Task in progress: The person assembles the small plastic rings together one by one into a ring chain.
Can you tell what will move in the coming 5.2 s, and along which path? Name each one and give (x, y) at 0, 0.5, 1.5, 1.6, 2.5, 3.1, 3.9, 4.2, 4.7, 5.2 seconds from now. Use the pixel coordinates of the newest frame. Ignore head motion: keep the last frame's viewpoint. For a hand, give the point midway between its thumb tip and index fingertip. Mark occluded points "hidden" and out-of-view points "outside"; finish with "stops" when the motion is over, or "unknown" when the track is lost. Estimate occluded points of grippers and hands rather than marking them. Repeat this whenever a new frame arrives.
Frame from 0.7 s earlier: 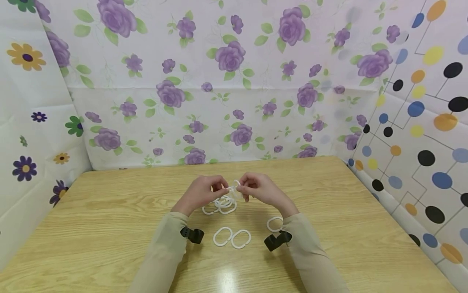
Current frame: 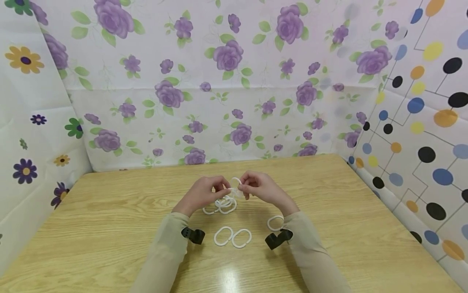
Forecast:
white plastic ring: (241, 238) (241, 238) (241, 238) (241, 238) (241, 239) (246, 235) (246, 174) (241, 172) (237, 176) (235, 179)
right hand: (236, 186) (236, 187) (236, 186) (236, 187) (243, 229) (246, 224) (247, 177) (243, 175) (239, 180) (238, 181)

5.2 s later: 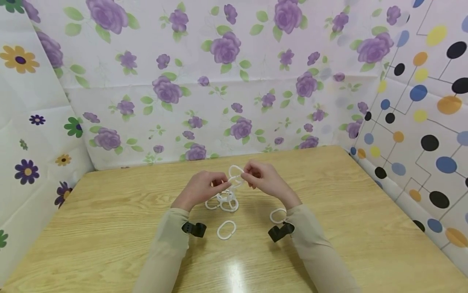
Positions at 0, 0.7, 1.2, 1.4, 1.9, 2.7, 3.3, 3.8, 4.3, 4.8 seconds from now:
white plastic ring: (236, 173) (246, 173) (243, 180) (239, 182) (233, 181) (225, 177) (225, 178) (226, 178) (226, 177) (224, 173)
white plastic ring: (227, 230) (227, 230) (227, 230) (227, 230) (227, 230) (226, 231) (229, 230) (236, 234) (232, 214) (242, 177)
left hand: (227, 185) (226, 185) (229, 185) (233, 185) (225, 184) (219, 179) (219, 180) (219, 180) (219, 180) (218, 176)
right hand: (240, 176) (247, 167) (242, 174) (237, 178) (237, 177) (228, 224) (226, 222) (233, 223) (234, 208) (245, 178)

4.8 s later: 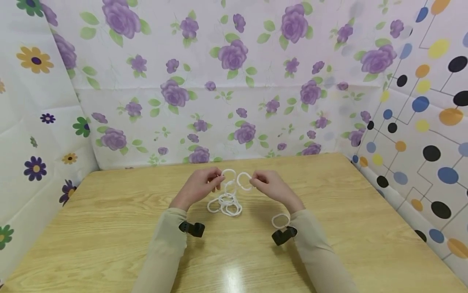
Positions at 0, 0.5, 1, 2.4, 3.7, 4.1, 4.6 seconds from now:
white plastic ring chain: (227, 202) (227, 202) (228, 203) (234, 208) stops
white plastic ring: (228, 177) (231, 178) (237, 182) hidden hidden hidden hidden
white plastic ring: (245, 181) (242, 176) (241, 177) (245, 196) (241, 196) stops
left hand: (222, 179) (225, 181) (230, 185) (237, 194) (232, 199) stops
right hand: (248, 182) (247, 179) (246, 179) (242, 188) (269, 210) (272, 214) (268, 210)

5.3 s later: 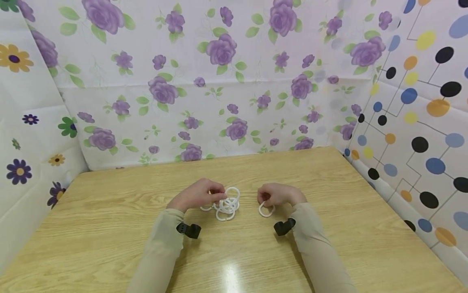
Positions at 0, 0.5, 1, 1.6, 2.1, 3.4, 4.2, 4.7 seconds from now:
white plastic ring: (232, 194) (232, 193) (229, 181) (231, 182) (233, 184) (235, 180) (234, 183) (240, 191)
white plastic ring: (267, 209) (254, 189) (246, 182) (241, 180) (244, 184) (242, 181) (247, 176) (251, 182)
left hand: (223, 197) (223, 196) (222, 185) (223, 185) (226, 187) (227, 185) (227, 188) (224, 189)
right hand: (260, 203) (253, 186) (245, 181) (242, 183) (245, 183) (241, 183) (249, 176) (250, 177)

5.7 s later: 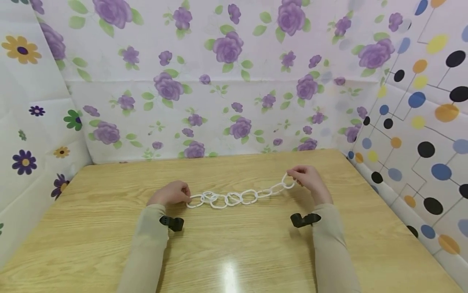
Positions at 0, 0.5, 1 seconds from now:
white plastic ring chain: (235, 198) (238, 194) (237, 185)
white plastic ring: (249, 196) (258, 192) (257, 183)
white plastic ring: (264, 193) (271, 189) (271, 181)
white plastic ring: (277, 188) (286, 186) (286, 179)
white plastic ring: (289, 181) (299, 179) (300, 176)
left hand: (189, 198) (180, 194) (170, 184)
right hand: (284, 172) (297, 172) (298, 172)

